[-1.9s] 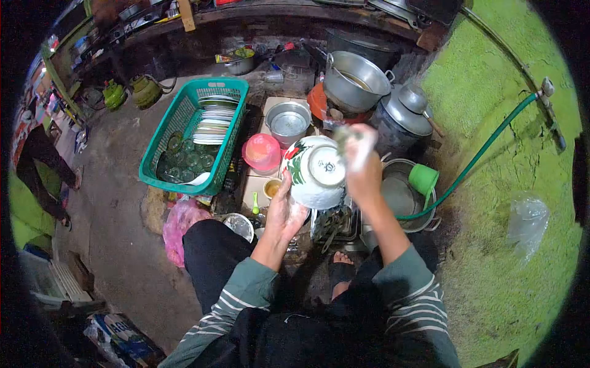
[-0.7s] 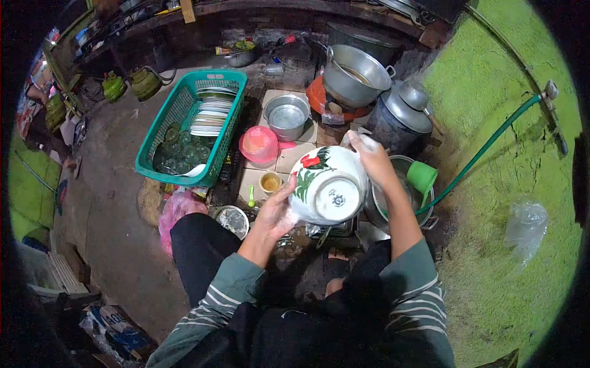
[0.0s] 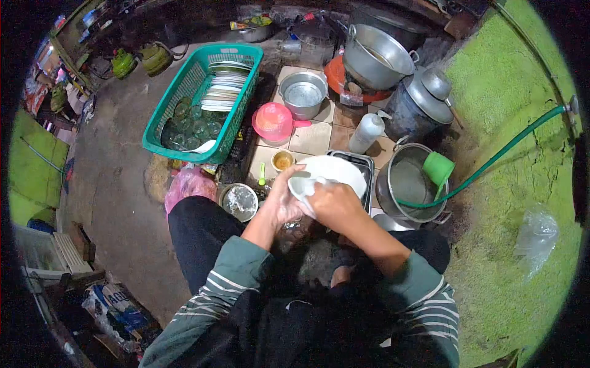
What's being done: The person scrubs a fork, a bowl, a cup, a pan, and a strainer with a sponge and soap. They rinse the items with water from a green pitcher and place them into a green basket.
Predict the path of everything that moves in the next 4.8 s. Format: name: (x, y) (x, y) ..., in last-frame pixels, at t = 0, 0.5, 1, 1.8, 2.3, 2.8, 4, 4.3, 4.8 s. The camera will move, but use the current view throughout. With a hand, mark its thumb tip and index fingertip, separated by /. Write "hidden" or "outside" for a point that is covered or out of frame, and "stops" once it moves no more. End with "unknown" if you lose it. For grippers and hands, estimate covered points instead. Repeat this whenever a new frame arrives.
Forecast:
white bowl with red and green pattern: (329, 180) (315, 171) (308, 182) stops
soapy green sponge: (308, 190) (305, 189) (346, 175) (345, 177) (332, 146) (333, 140) (340, 142) (313, 145) (324, 146)
small steel bowl: hidden hidden (272, 208) (270, 206) (296, 171) (321, 189) (328, 183) (307, 174) (311, 155)
left hand: (299, 161)/(320, 171) (287, 168)/(303, 168) (301, 199)/(302, 194) (280, 209)/(276, 207) (290, 155)/(290, 161) (320, 176)/(325, 163) (315, 147)/(329, 152) (294, 147)/(308, 147) (296, 132)/(312, 129)
right hand: (309, 204)/(317, 195) (308, 202)/(303, 197) (353, 181)/(350, 180) (355, 188)/(344, 171) (326, 157)/(334, 148) (320, 150)/(322, 143) (323, 144)/(331, 136) (307, 159)/(309, 146) (321, 137)/(317, 132)

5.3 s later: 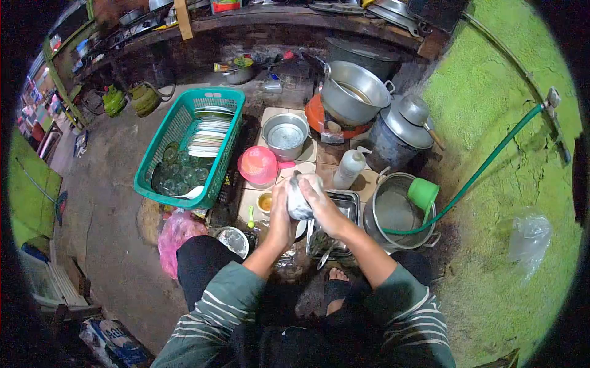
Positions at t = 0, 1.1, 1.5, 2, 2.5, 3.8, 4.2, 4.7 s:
soapy green sponge: (306, 187) (340, 198) (335, 202) (336, 214) (324, 229) (318, 165) (334, 173) (319, 166)
small steel bowl: (300, 198) (289, 220) stops
cream cup with pink pattern: (265, 201) (265, 201) (265, 201) (260, 209) (240, 238) (306, 174) (307, 188) (305, 185)
left hand: (283, 186)/(293, 178) (278, 219)/(272, 223) (270, 219)/(266, 216) (261, 220)/(262, 220) (235, 236)/(238, 231) (300, 171)/(310, 163) (296, 168)/(311, 167) (292, 166)/(308, 166)
right hand: (303, 184)/(298, 183) (328, 220)/(335, 205) (326, 223)/(335, 212) (327, 230)/(337, 219) (326, 233)/(330, 225) (306, 174)/(305, 158) (319, 180)/(318, 165) (314, 184)/(309, 169)

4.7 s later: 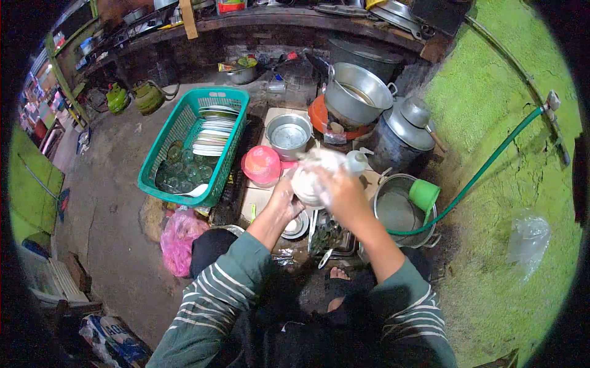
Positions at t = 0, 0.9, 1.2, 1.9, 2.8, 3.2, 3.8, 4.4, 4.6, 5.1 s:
soapy green sponge: (323, 166) (311, 185) (310, 192) (307, 203) (346, 201) (371, 195) (362, 199) (323, 210) (325, 211) (307, 221)
cream cup with pink pattern: (309, 184) (310, 180) (313, 190) (313, 198) (292, 221) stops
long metal utensils: (284, 255) (284, 255) (284, 255) (284, 255) hidden hidden (304, 249) (326, 205) stops
left hand: (296, 165)/(312, 166) (294, 162)/(310, 165) (308, 168)/(315, 166) (307, 181)/(318, 187) (283, 249)/(280, 250) (286, 255)/(285, 254) (303, 261)/(304, 258) (311, 211)/(314, 204) (312, 211)/(313, 203) (306, 208)/(310, 221)
right hand: (318, 183)/(313, 168) (317, 174)/(312, 171) (304, 196)/(298, 182) (304, 206)/(304, 200) (347, 207)/(350, 202) (368, 199)/(370, 194) (356, 201)/(359, 198) (313, 220)/(324, 203) (317, 217)/(328, 200) (302, 234)/(299, 231)

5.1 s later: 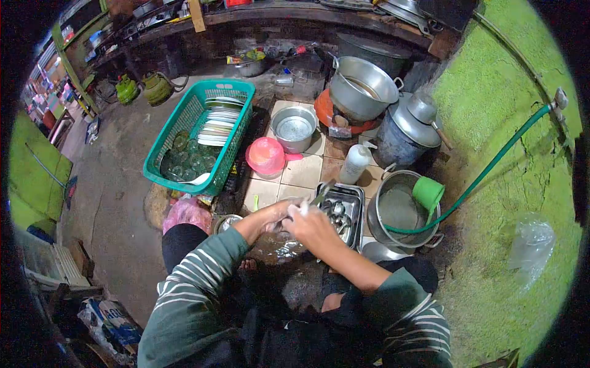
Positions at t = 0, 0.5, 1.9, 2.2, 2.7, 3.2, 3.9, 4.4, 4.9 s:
soapy green sponge: (301, 211) (319, 190) (340, 176) (360, 163) (343, 175) (368, 194) (366, 183) (366, 185) (360, 179)
long metal utensils: (318, 198) (308, 205) (326, 175) (320, 174) (316, 182) (332, 202) (327, 223) hidden hidden
left hand: (303, 198)/(307, 212) (295, 182)/(320, 205) (306, 192)/(303, 209) (298, 188)/(293, 201) (302, 188)/(298, 191) (314, 216)/(311, 219) (329, 232)/(328, 231) (266, 210)/(263, 208) (269, 208)/(263, 205)
right hand: (295, 224)/(292, 221) (310, 191)/(310, 180) (342, 168)/(343, 161) (364, 155)/(361, 149) (329, 170)/(332, 170) (368, 192)/(376, 187) (362, 175)/(374, 184) (364, 179)/(373, 181) (359, 179)/(370, 174)

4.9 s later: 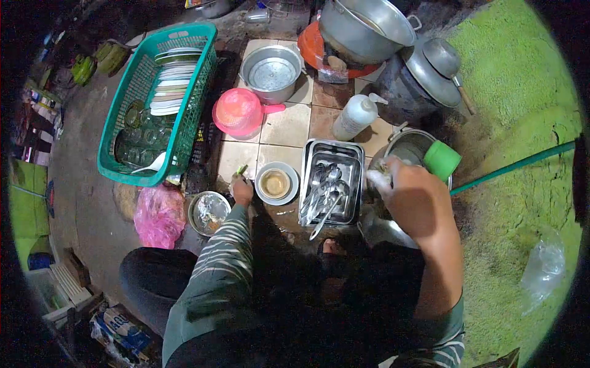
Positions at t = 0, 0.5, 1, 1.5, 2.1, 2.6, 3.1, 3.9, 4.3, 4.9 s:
soapy green sponge: (381, 177) (332, 143) (309, 201) (277, 224) (321, 189) (321, 213) (347, 250) (427, 195) (454, 219) (453, 227)
small lime green scoop: (241, 171) (259, 121) (236, 211) (254, 251) (304, 226) (314, 201) (290, 202) (326, 201) stops
two-handled metal wok: (387, 231) (387, 231) (387, 231) (387, 231) (387, 231) (387, 231) (387, 231) (387, 231) (387, 231) (396, 243)
left hand: (248, 177)/(241, 174) (260, 129)/(259, 110) (247, 217)/(231, 189) (259, 229)/(267, 256) (303, 245)/(314, 219) (294, 225)/(303, 224) (265, 217)/(284, 216) (322, 208)/(316, 213) (364, 250)/(368, 235) (397, 249)/(395, 246)
right hand: (380, 178)/(395, 167) (324, 164)/(349, 118) (283, 226)/(296, 186) (280, 234)/(268, 199) (290, 202)/(301, 180) (279, 225)/(314, 203) (322, 255)/(321, 240) (415, 198)/(427, 190) (446, 221)/(449, 216) (450, 231)/(452, 219)

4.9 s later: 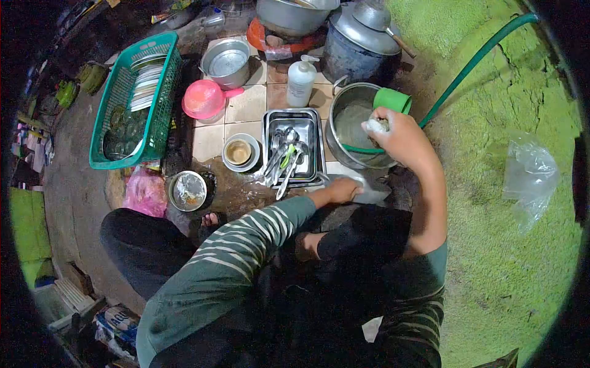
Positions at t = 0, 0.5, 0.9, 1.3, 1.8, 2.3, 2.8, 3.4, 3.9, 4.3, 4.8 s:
soapy green sponge: (376, 126) (387, 143) (304, 145) (191, 157) (227, 156) (314, 43) (313, 59) (317, 69) (293, 61) (211, 92) (167, 111)
two-handled metal wok: (358, 186) (362, 180) (205, 224) (80, 192) (176, 115) (190, 109) (190, 101) (166, 98) (110, 131) (91, 122) (75, 143)
left hand: (360, 191)/(358, 190) (361, 140)/(358, 142) (260, 133)/(263, 131) (133, 131)/(137, 119) (174, 158)/(182, 157) (162, 145)/(171, 148) (161, 139)/(174, 145) (155, 130)/(166, 132) (132, 83)/(145, 73) (103, 79)/(113, 61) (123, 97)/(138, 84)
right hand: (370, 127)/(375, 121) (375, 154)/(384, 147) (297, 176)/(296, 144) (192, 169)/(189, 155) (231, 166)/(232, 164) (303, 44)/(309, 42) (308, 52)/(315, 58) (320, 51)/(311, 63) (294, 64)/(282, 53) (209, 90)/(218, 72) (161, 105)/(162, 102)

